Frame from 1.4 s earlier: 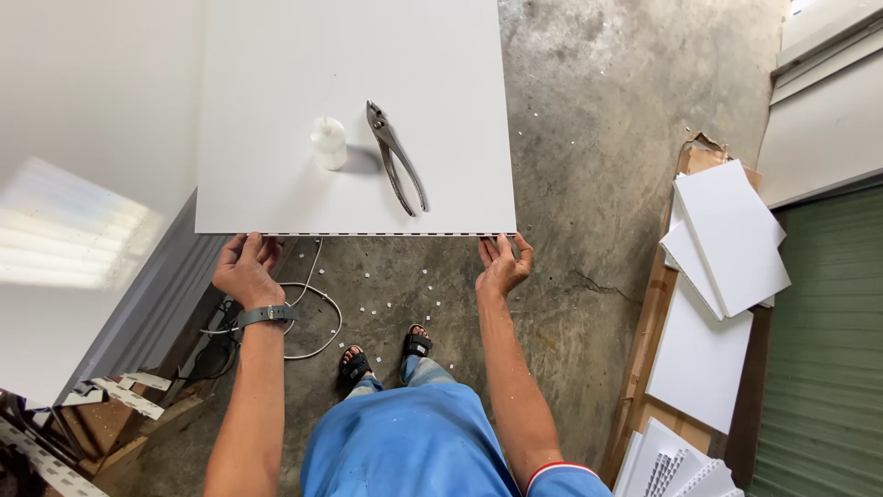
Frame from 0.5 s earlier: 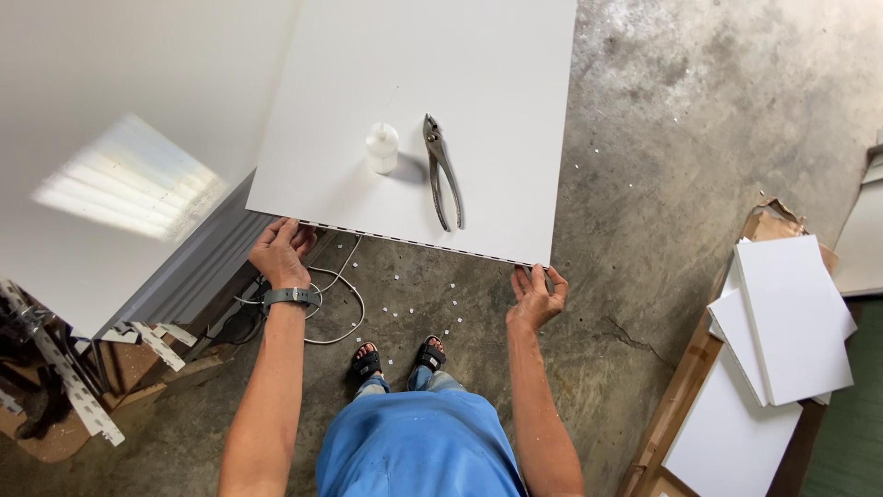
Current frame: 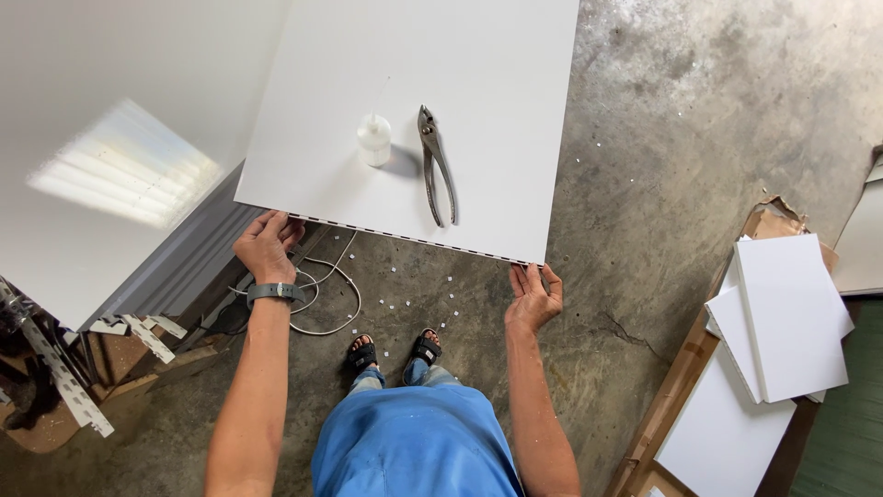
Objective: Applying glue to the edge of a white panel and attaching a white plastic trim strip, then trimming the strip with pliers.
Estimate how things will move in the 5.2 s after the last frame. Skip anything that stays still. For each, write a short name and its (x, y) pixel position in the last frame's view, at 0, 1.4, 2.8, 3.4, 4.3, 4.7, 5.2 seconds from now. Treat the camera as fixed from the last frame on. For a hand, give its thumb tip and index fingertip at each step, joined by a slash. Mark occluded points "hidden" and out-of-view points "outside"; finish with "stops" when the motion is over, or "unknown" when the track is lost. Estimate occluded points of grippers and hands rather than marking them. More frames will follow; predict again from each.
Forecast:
white glue bottle with thin nozzle: (374, 141) (369, 224) (372, 228) (384, 234) (367, 226) stops
white notched plastic trim strip: (410, 240) (358, 228) (354, 229) (366, 231) (348, 226) stops
right hand: (535, 267)/(539, 265) (369, 248)/(378, 203) (369, 229)/(376, 215) (387, 236)/(391, 219) (367, 223)/(372, 215) stops

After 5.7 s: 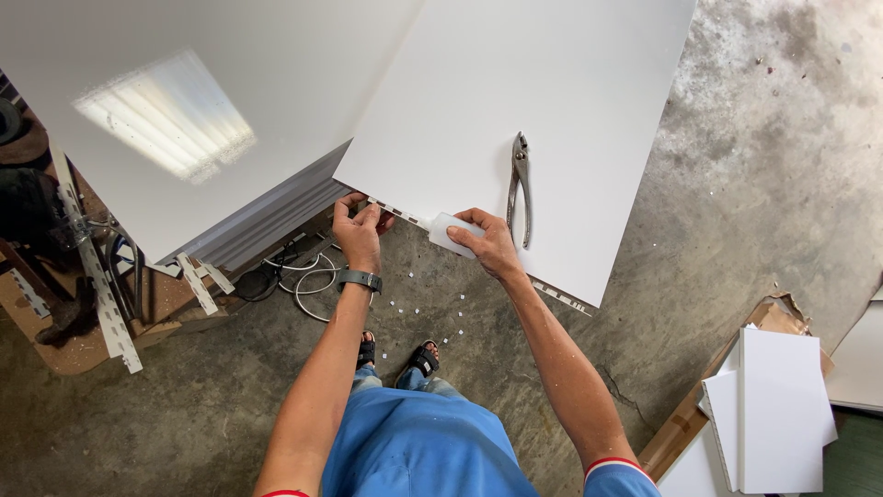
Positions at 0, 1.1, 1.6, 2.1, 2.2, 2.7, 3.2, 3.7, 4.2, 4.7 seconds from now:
white glue bottle with thin nozzle: (453, 233) (465, 242) (463, 242) (473, 247) (476, 248) (479, 250) (490, 259) (491, 260) (501, 267) (507, 270)
white notched plastic trim strip: (424, 226) (436, 232) (436, 233) (445, 236) (447, 236) (450, 239) (453, 239) (457, 242) (461, 242) (464, 244)
right hand: (449, 232)/(453, 224) (463, 238)/(465, 230) (461, 239)/(466, 231) (471, 246)/(475, 236) (474, 246)/(478, 237) (476, 248)/(480, 238) (488, 258)/(491, 246) (489, 259)/(494, 248) (501, 266)/(505, 255) (506, 268)/(509, 258)

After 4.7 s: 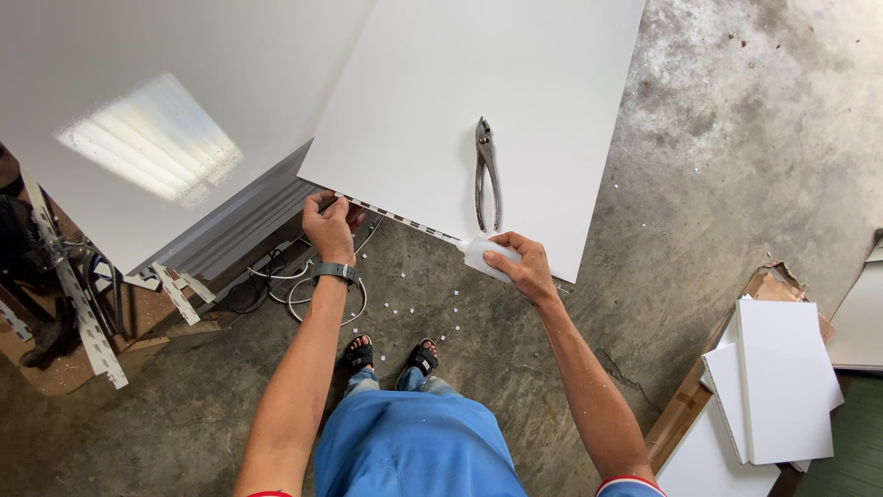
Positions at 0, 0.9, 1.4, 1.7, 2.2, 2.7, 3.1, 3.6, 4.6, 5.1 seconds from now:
white glue bottle with thin nozzle: (488, 258) (505, 266) (508, 270) (513, 272) (519, 276) (536, 284) (534, 284) (539, 287) (559, 299) (564, 305)
right hand: (486, 256)/(490, 246) (503, 264)/(506, 254) (506, 267)/(509, 258) (513, 269)/(514, 261) (518, 274)/(520, 265) (538, 282)/(537, 272) (534, 282)/(534, 272) (541, 286)/(538, 275) (562, 298)/(559, 286) (568, 303)/(565, 292)

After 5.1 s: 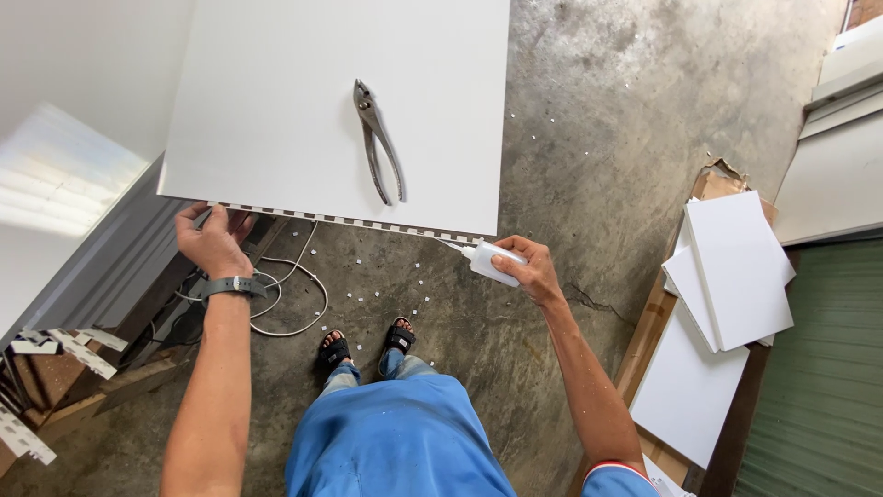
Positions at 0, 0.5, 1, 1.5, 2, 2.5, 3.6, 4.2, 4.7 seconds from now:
white glue bottle with thin nozzle: (494, 264) (497, 267) (503, 265) (496, 259) (499, 262) (501, 265) (515, 269) stops
white notched plastic trim strip: (353, 222) (347, 221) (349, 215) (346, 211) (341, 211) (337, 209) (331, 207) stops
left hand: (218, 207)/(207, 201) (219, 204)/(208, 201) (217, 200)/(206, 197) (213, 199)/(205, 195) (209, 202)/(202, 194) (204, 197)/(197, 190) (202, 197)/(194, 189) (197, 196)/(190, 188) (195, 197)/(187, 188)
right hand: (495, 261)/(494, 251) (502, 266)/(499, 255) (508, 264)/(507, 256) (501, 261)/(500, 251) (507, 262)/(505, 255) (507, 267)/(507, 259) (524, 270)/(520, 261) (530, 272)/(526, 266) (530, 273)/(526, 266)

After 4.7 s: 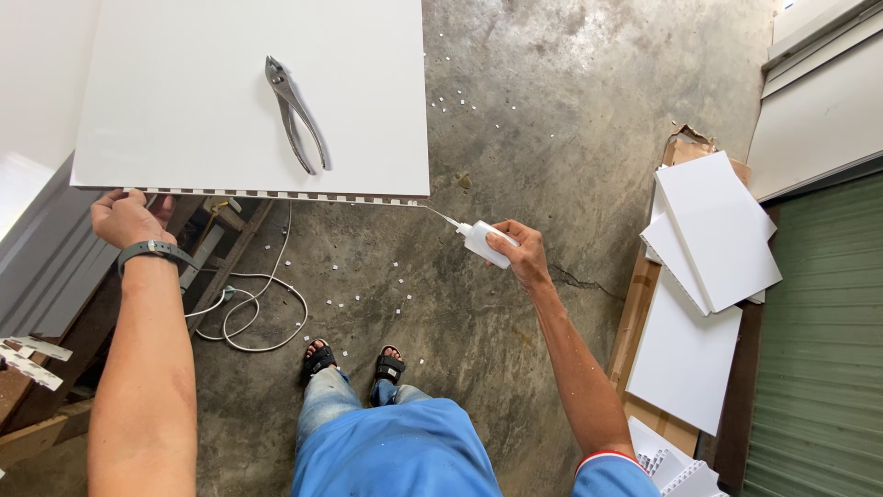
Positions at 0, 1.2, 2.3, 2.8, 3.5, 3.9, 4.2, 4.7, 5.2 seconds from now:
white glue bottle with thin nozzle: (487, 243) (444, 151) (401, 95) stops
white notched plastic trim strip: (280, 196) (290, 199) (305, 193) (298, 183) (292, 175) (288, 173) (289, 176) stops
left hand: (135, 195)/(126, 187) (145, 196)/(138, 184) (160, 184)/(154, 182) (152, 176)/(150, 177) (145, 167)/(144, 164) (145, 168)/(143, 162) (144, 166)/(141, 160) (142, 163)/(142, 159) (156, 170)/(136, 164)
right hand: (489, 236)/(487, 232) (433, 165)/(448, 133) (444, 215)/(457, 194) (433, 197)/(452, 183) (432, 189)/(452, 175) (430, 185)/(449, 173) stops

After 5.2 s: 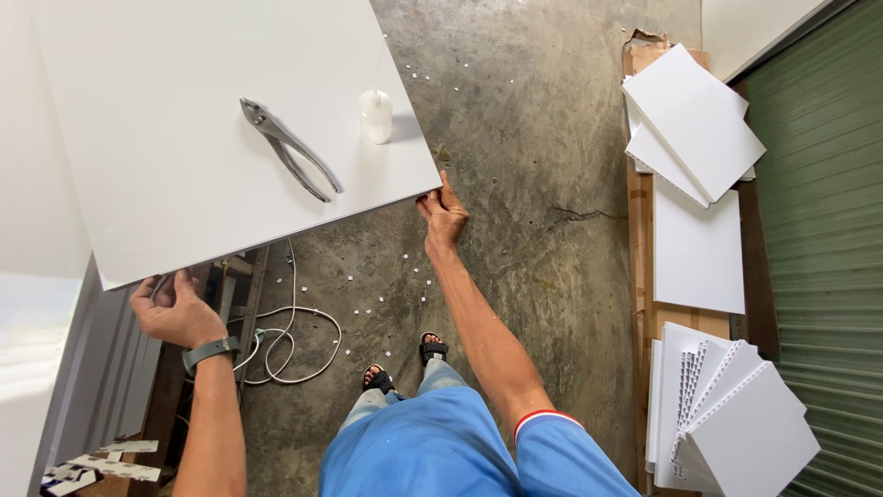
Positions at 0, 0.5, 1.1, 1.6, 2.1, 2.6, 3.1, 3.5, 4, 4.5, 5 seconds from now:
white notched plastic trim strip: (305, 229) (312, 231) (298, 231) (302, 231) (313, 231) (313, 230) (324, 230) (314, 233) (316, 234) (306, 238) (298, 233)
left hand: (178, 271)/(159, 273) (181, 264)/(164, 248) (195, 264)/(206, 237) (307, 233)/(299, 195) (309, 229)/(307, 196) (315, 227)/(309, 196) (323, 230)/(316, 198) (208, 270)/(195, 235) (201, 270)/(193, 238) (190, 274)/(183, 240) (210, 263)/(178, 239)
right hand: (429, 190)/(439, 172) (437, 190)/(449, 173) (426, 192)/(400, 189) (427, 191)/(400, 190) (403, 210)/(379, 200) (364, 216)/(333, 207) (359, 219)/(324, 206) (363, 217)/(328, 214) (364, 221)/(331, 215) (287, 245)/(230, 240) (265, 248)/(227, 271)

